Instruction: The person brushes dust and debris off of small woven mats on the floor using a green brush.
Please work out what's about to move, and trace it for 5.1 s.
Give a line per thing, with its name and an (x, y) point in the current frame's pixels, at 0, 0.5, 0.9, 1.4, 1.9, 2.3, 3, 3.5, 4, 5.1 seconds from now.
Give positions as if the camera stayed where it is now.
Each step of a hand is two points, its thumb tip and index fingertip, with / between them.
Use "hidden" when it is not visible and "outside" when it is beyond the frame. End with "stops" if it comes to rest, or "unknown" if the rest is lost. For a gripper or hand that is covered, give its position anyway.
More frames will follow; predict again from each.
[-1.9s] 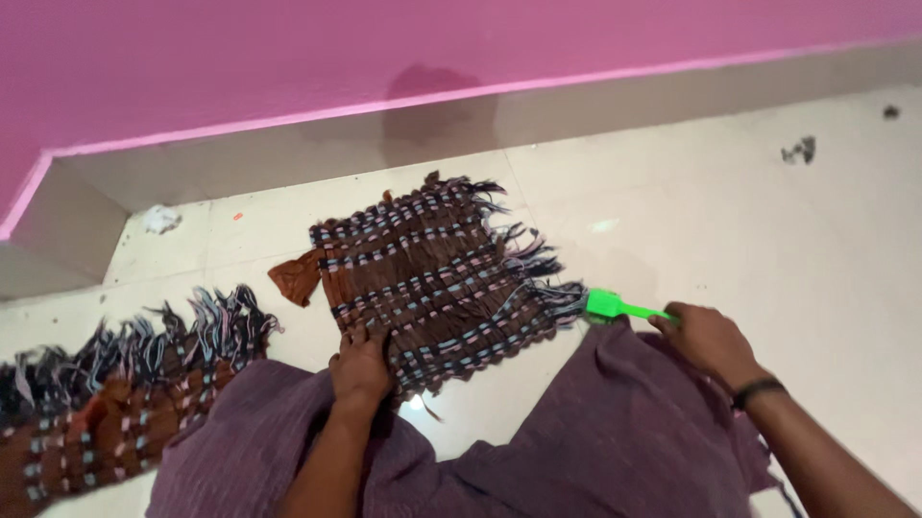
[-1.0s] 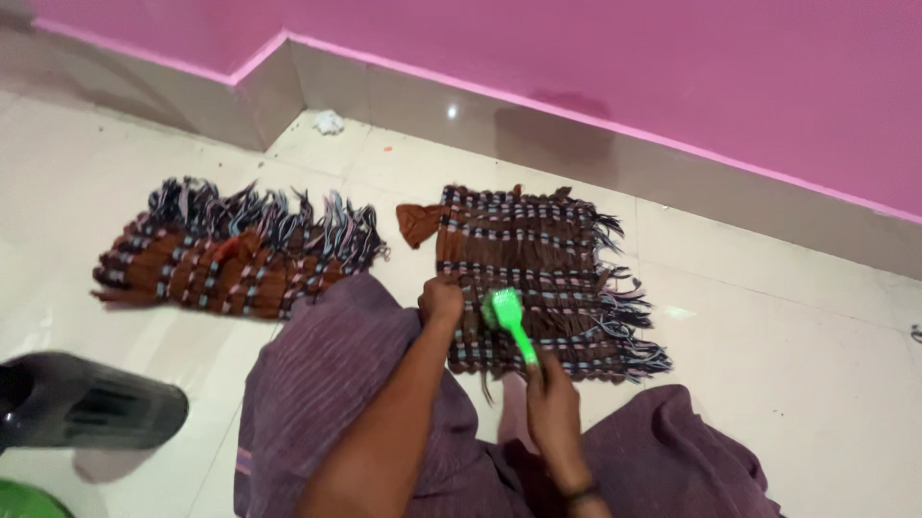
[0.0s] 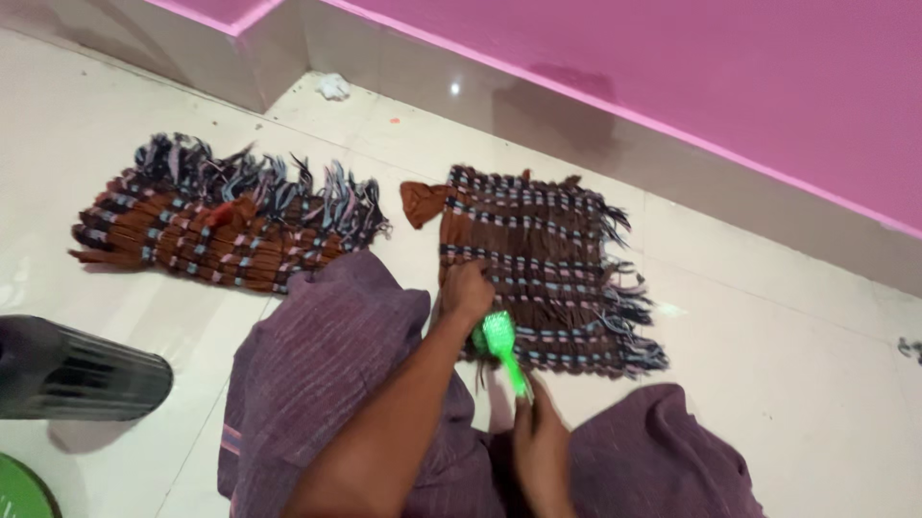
green brush: (506, 351) (520, 359) (551, 305) (555, 299) (576, 292) (579, 358) (610, 303) (591, 347) (579, 381) (631, 372)
left hand: (484, 282)/(489, 265) (500, 288)/(502, 264) (508, 300)/(516, 269) (507, 307)/(514, 278) (509, 333)/(531, 291) (514, 370)/(537, 304) (521, 364)/(553, 309) (515, 346)/(545, 307) (515, 349)/(546, 308) (526, 345)/(555, 315)
right hand: (524, 396)/(527, 368) (529, 399)/(536, 368) (554, 358)/(561, 328) (558, 343)/(564, 312) (579, 339)/(588, 311) (587, 413)/(597, 382) (615, 349)/(624, 322) (595, 398)/(608, 370) (588, 425)/(597, 394) (653, 419)/(652, 385)

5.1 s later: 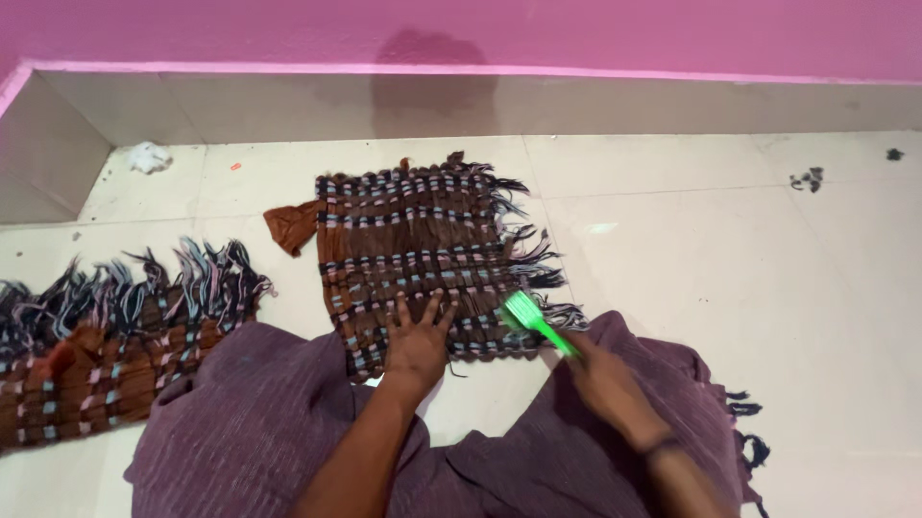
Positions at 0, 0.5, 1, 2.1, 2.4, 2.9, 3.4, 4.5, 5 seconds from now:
green brush: (537, 322) (512, 322) (516, 286) (526, 269) (601, 262) (438, 226) (525, 187) (435, 204) (534, 198)
brown woven mat with fringe: (418, 268) (420, 266) (424, 263) (415, 250) (407, 237) (410, 239) (420, 239) stops
left hand: (437, 341)/(453, 298) (436, 342)/(454, 298) (439, 347)/(457, 302) (461, 336)/(468, 294) (455, 325)/(464, 286) (438, 282)/(386, 230) (450, 246)/(400, 203) (441, 239)/(392, 211) (443, 237)/(393, 208)
right hand: (571, 358)/(561, 326) (529, 360)/(530, 334) (547, 319)/(538, 287) (561, 286)/(567, 280) (623, 274)/(627, 277) (469, 238)/(472, 232) (533, 223)/(538, 207) (467, 227)/(474, 221) (545, 213)/(548, 219)

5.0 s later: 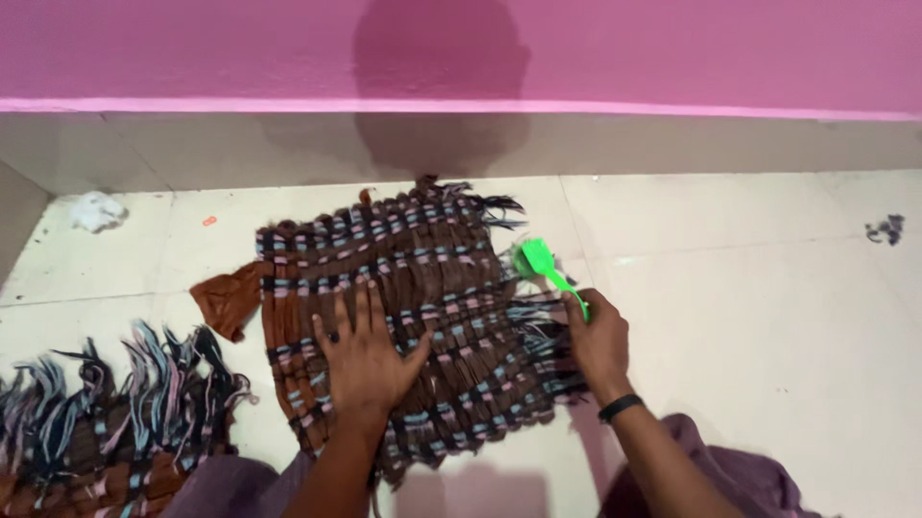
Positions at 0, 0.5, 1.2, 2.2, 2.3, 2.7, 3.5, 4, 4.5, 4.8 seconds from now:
green brush: (550, 272) (585, 300) (452, 255) (339, 288) (308, 244) (367, 400) (372, 268) (422, 312) (456, 409) (451, 288)
brown woven mat with fringe: (401, 328) (400, 329) (417, 354) (446, 340) (445, 331) (432, 334) (424, 338) (410, 343) (410, 340) (417, 350)
left hand: (429, 327)/(365, 285) (434, 332)/(374, 286) (314, 384)/(284, 286) (296, 323)/(302, 269) (286, 336)/(297, 273) (294, 308)/(301, 271) (355, 343)/(342, 284) (369, 356)/(362, 296) (386, 386)/(381, 310) (390, 406)/(395, 317)
right hand: (565, 294)/(568, 298) (583, 362)/(581, 345) (468, 300)/(490, 273) (365, 352)/(374, 317) (325, 283)/(334, 258) (390, 453)/(396, 409) (387, 297)/(392, 273) (450, 374)/(459, 339) (477, 480)/(498, 435) (472, 318)/(478, 296)

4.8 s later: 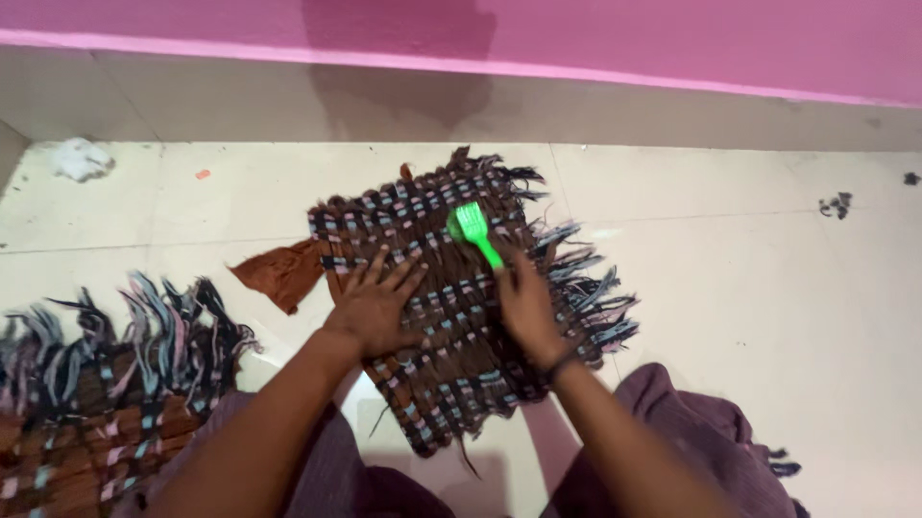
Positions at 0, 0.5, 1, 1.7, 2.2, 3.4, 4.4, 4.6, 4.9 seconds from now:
green brush: (478, 236) (448, 265) (420, 326) (431, 298) (470, 276) (513, 242) (431, 377) (462, 457) (404, 400)
left hand: (425, 345)/(423, 264) (356, 306)/(367, 264) (353, 295)/(362, 275) (373, 318)/(394, 268) (431, 351)/(420, 273) (444, 374)/(454, 298) (370, 347)/(382, 287) (359, 324)/(366, 273) (358, 310)/(363, 273)
right hand: (500, 263)/(502, 243) (470, 314)/(470, 284) (444, 373)/(443, 340) (455, 344)/(455, 314) (489, 317)/(492, 288) (527, 284)/(529, 261) (469, 424)/(464, 390) (506, 506)/(491, 460) (442, 457)/(433, 418)

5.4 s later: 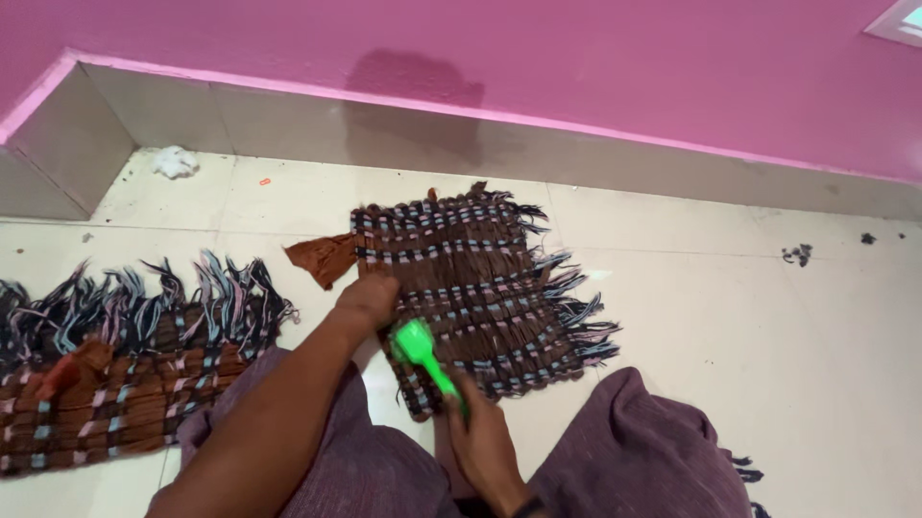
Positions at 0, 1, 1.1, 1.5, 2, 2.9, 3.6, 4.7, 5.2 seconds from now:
green brush: (426, 360) (458, 337) (448, 291) (486, 387) (439, 412) (472, 269) (478, 282) (537, 325) (564, 365)
left hand: (388, 299)/(391, 291) (400, 317)/(404, 279) (404, 332)/(403, 277) (397, 308)/(399, 285) (376, 267)/(390, 252) (417, 310)/(427, 269) (439, 346)/(447, 295) stops
right hand: (452, 403)/(453, 373) (477, 375)/(483, 352) (465, 327)/(469, 304) (512, 433)/(514, 406) (462, 449)/(460, 414) (486, 297)/(491, 279) (497, 310)/(501, 296) (559, 373)/(562, 355) (584, 405)/(584, 403)

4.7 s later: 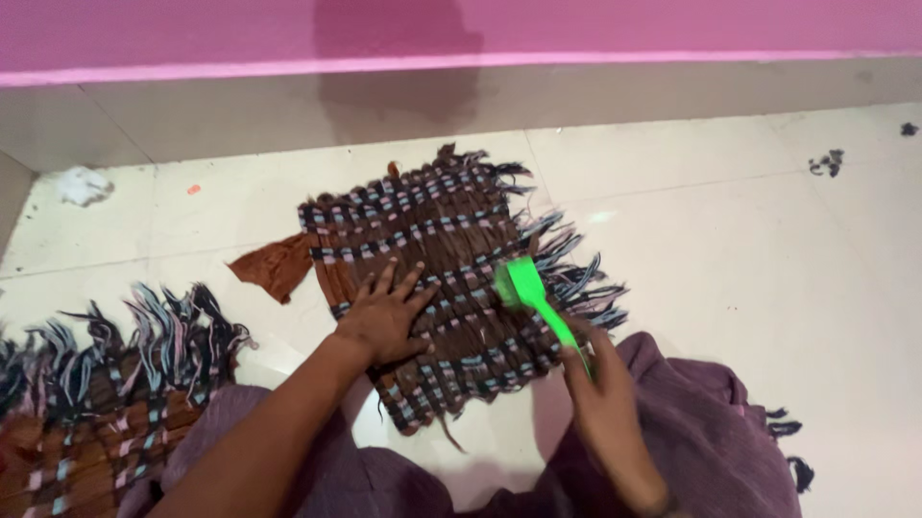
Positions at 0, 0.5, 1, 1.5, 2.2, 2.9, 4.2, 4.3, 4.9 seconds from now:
green brush: (537, 302) (575, 342) (497, 347) (490, 235) (430, 246) (537, 191) (559, 205) (505, 196) (551, 209)
brown woven mat with fringe: (426, 285) (429, 282) (435, 288) (424, 283) (437, 283) (455, 291) (447, 284) stops
left hand: (429, 346)/(435, 282) (429, 344)/(435, 282) (430, 340)/(432, 275) (435, 344)/(441, 281) (351, 298)/(329, 231) (369, 289)/(350, 254) (397, 354)/(381, 288) (400, 354)/(380, 282) (395, 341)/(392, 302)
right hand: (569, 356)/(571, 332) (602, 387)/(602, 382) (520, 401)/(521, 387) (516, 277)/(523, 266) (457, 292)/(460, 294) (556, 206)/(561, 209) (577, 222)/(584, 223) (531, 216)/(543, 211) (568, 226)/(576, 228)

